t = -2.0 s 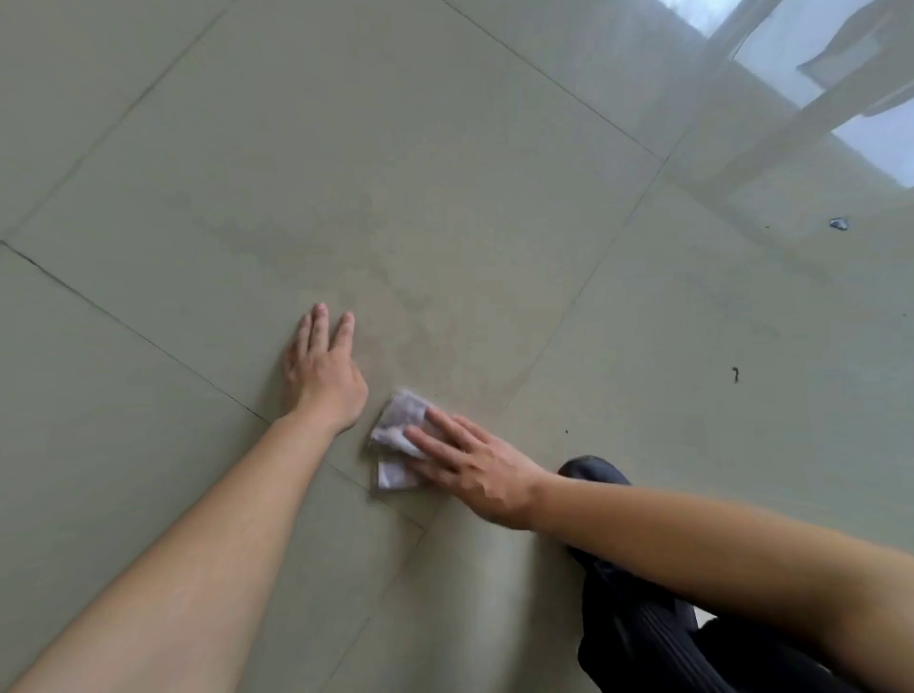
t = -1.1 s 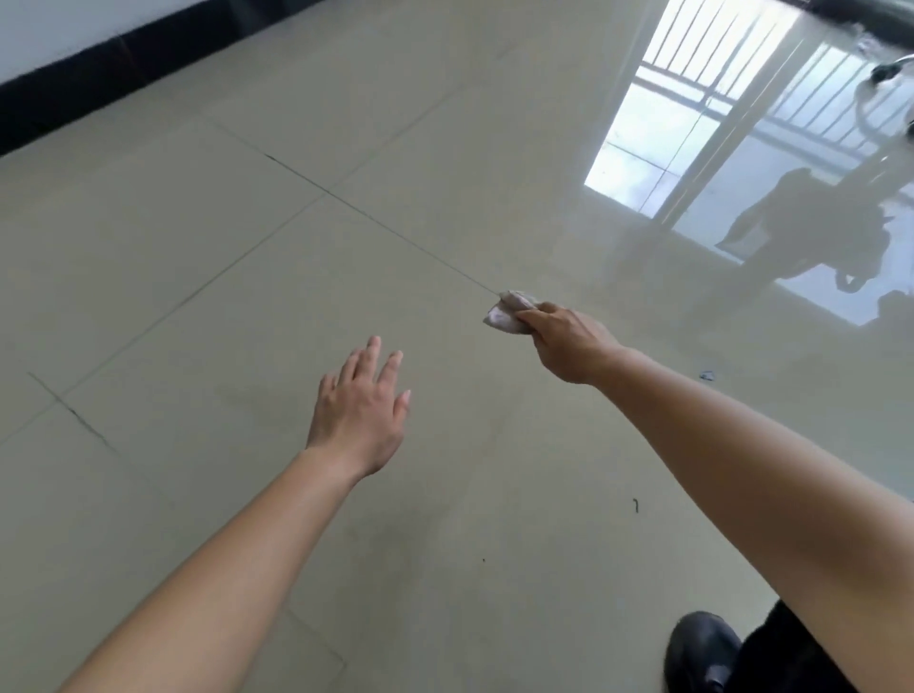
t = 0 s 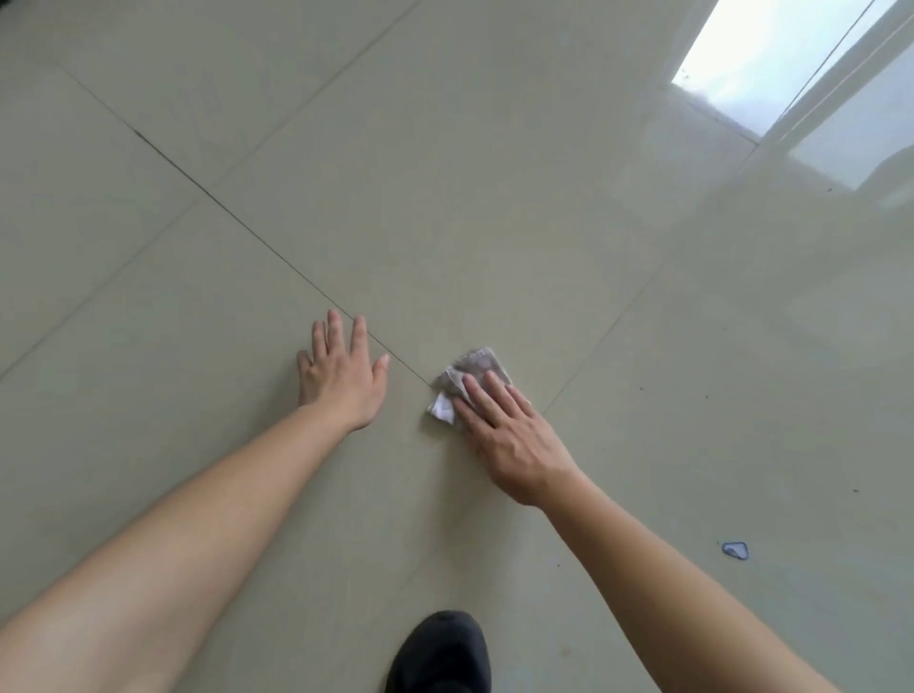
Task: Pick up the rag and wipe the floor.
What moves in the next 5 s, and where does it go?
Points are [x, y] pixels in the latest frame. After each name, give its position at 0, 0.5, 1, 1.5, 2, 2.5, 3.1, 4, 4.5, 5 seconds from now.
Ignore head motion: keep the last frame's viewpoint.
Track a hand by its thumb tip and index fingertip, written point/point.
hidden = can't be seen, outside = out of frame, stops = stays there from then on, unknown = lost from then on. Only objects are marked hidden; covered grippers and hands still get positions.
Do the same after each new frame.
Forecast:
dirty white rag: [468, 384] [471, 388] [502, 243] [527, 203] [406, 217] [322, 278] [283, 240] [405, 69] [463, 218] [480, 353]
left hand: [382, 352]/[353, 314] [375, 328]/[337, 301] [369, 331]/[339, 297] [298, 273]/[267, 247] [271, 284]/[235, 265] [273, 284]/[237, 265] [274, 283]/[236, 263] [274, 283]/[233, 262] [272, 282]/[235, 266] [430, 230]/[415, 196]
right hand: [478, 439]/[462, 401] [488, 445]/[460, 393] [483, 280]/[486, 246] [516, 231]/[517, 207] [426, 240]/[409, 221] [362, 289]/[331, 283] [321, 248]/[290, 249] [414, 99]/[398, 70] [506, 239]/[466, 228] [522, 391]/[482, 373]

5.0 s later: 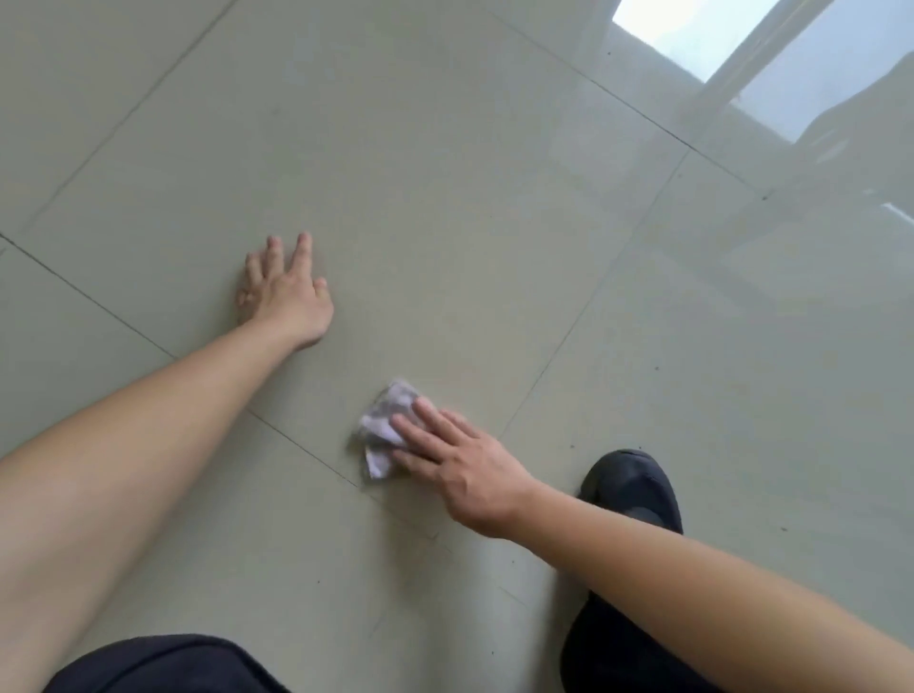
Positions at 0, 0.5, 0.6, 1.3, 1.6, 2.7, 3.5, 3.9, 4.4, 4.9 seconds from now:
dirty white rag: [391, 427] [598, 228] [482, 252] [482, 155] [526, 119] [516, 72] [318, 28] outside [160, 80] outside
left hand: [318, 278]/[296, 234] [333, 284]/[315, 243] [337, 285]/[316, 244] [342, 257]/[297, 219] [340, 258]/[296, 220] [247, 229]/[194, 204] [250, 229]/[200, 207] stops
right hand: [441, 471]/[396, 447] [581, 286]/[583, 229] [495, 306]/[478, 262] [488, 212]/[475, 161] [554, 163]/[525, 123] [510, 126]/[510, 80] [336, 83]/[309, 38] [371, 37]/outside [225, 93]/[169, 91] [275, 40]/[238, 8]

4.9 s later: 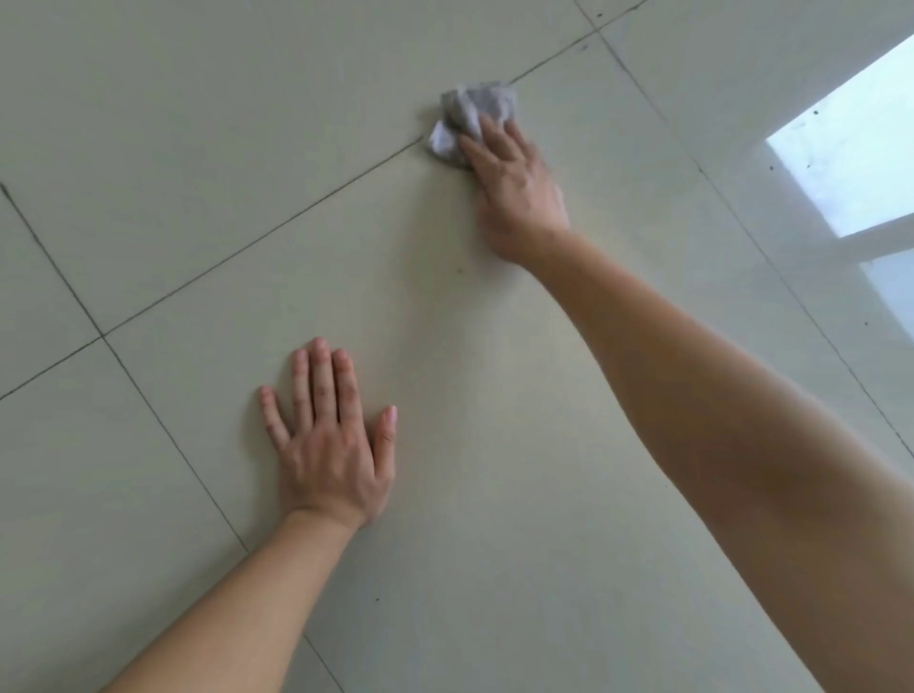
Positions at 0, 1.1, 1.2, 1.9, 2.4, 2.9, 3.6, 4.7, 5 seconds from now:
dirty white rag: [471, 121] outside outside hidden hidden hidden hidden hidden hidden
left hand: [384, 407]/[333, 354] [238, 540]/[212, 497] [239, 598]/[207, 552] unknown
right hand: [490, 187]/[460, 133] outside outside unknown

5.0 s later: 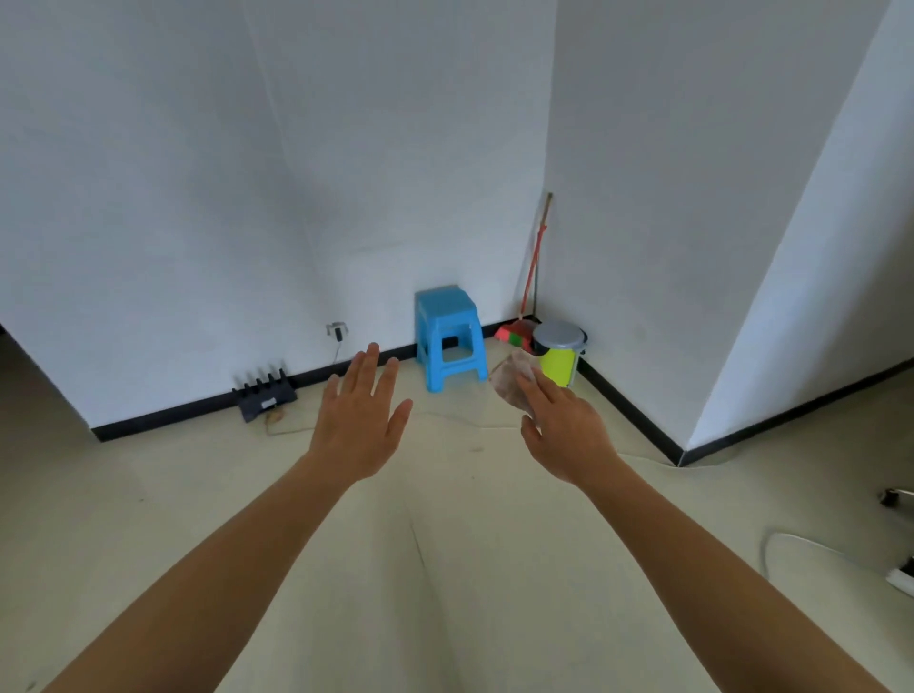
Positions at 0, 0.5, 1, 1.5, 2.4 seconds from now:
dirty white rag: [516, 380] [451, 265] [471, 228] [456, 213] [450, 293]
left hand: [406, 398]/[388, 355] [382, 269]/[374, 251] [425, 224]/[422, 220] [424, 222]/[421, 216] [429, 310]/[431, 307]
right hand: [527, 423]/[521, 373] [455, 282]/[455, 270] [473, 238]/[475, 233] [458, 217]/[459, 212] [451, 297]/[452, 295]

